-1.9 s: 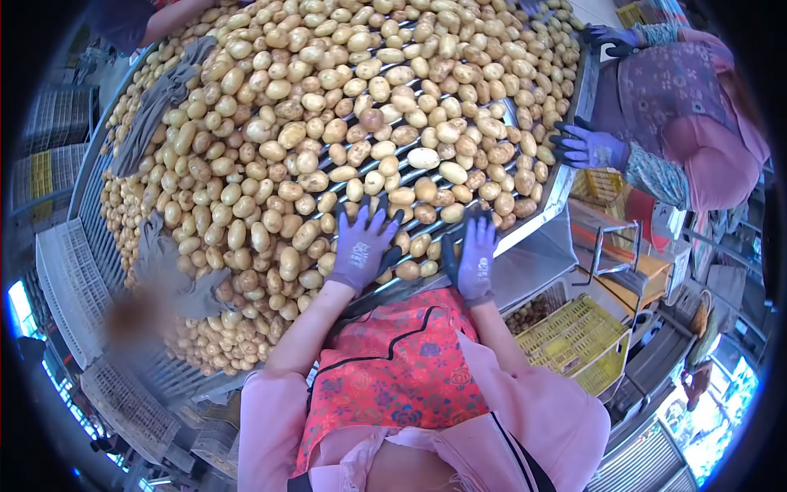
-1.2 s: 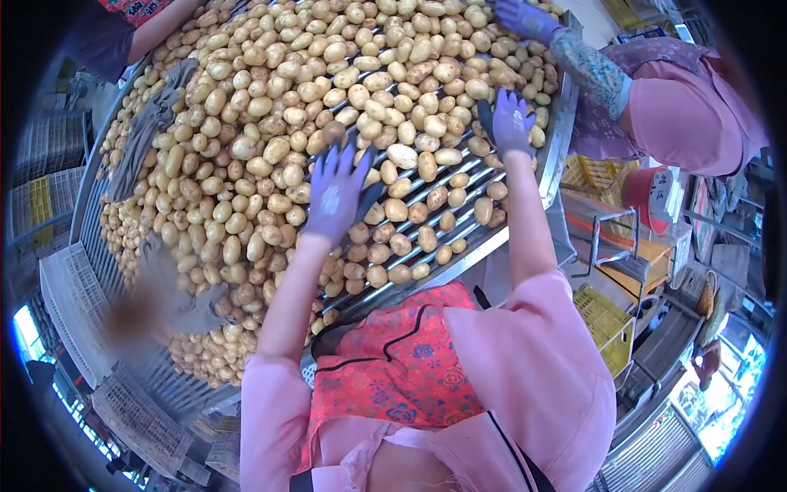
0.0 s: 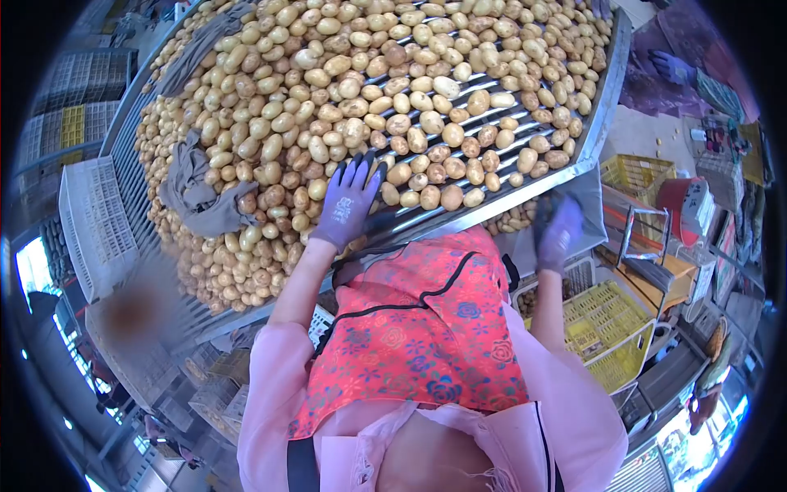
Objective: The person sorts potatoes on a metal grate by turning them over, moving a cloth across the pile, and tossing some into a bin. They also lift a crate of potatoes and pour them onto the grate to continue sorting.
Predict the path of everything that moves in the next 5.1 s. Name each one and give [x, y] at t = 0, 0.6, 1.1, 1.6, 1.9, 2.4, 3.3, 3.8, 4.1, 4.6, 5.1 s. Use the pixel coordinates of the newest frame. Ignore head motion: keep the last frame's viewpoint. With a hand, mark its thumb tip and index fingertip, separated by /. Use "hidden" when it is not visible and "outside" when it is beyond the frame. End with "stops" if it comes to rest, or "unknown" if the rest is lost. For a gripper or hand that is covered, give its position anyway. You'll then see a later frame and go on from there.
round tan potato: [451, 197] [451, 197] [451, 197] [460, 151] [665, 261] hidden hidden hidden hidden hidden hidden
bunch of yellow potatoes: hidden hidden hidden hidden hidden hidden outside [337, 9] [359, 32] [424, 111] hidden
left hand: [373, 208]/[375, 171] [358, 224]/[365, 201] [401, 203]/[403, 167] [408, 206]/[424, 180] [441, 190]/[456, 175] [416, 212]/[432, 197] [430, 38]/[428, 6] [319, 3]/outside [360, 27]/[340, 18] [411, 161]/[408, 129] [363, 122]/[380, 115]
right hand: [543, 206]/[563, 199] [441, 86]/[451, 59] [474, 119]/[479, 95] [452, 166]/[460, 139] [645, 252]/[678, 261] [625, 245]/[637, 242] [502, 13]/[526, 3] outside [356, 5]/[372, 7] [456, 96]/[451, 78] [429, 132]/[436, 101]

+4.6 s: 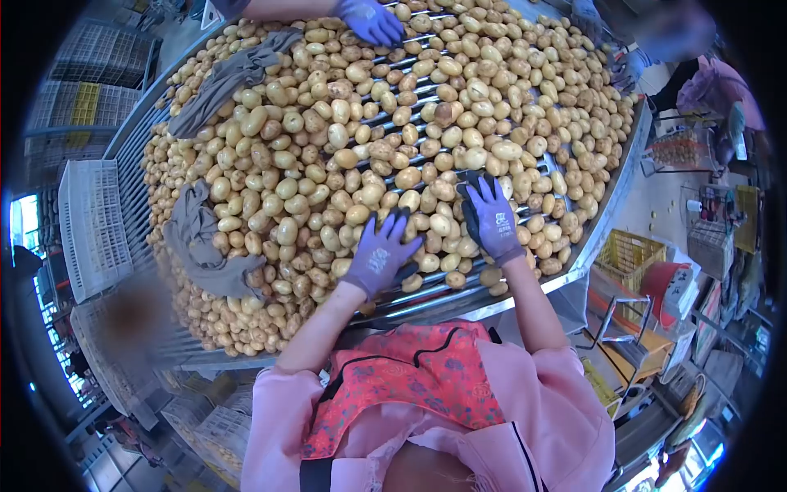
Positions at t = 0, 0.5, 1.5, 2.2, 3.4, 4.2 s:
brown-spotted potato: hidden [381, 244] hidden [369, 228] [384, 297] hidden
left hand: [416, 267]/[418, 234] [378, 236]/[395, 223] [387, 227]/[386, 207] [390, 239]/[394, 216] [396, 293]/[401, 277] [423, 302]/[429, 291]
right hand: [469, 206]/[468, 186] [437, 243]/[449, 213] [382, 132]/[378, 126] [445, 216]/[429, 197] [467, 243]/[463, 230] [541, 347]/[547, 343]

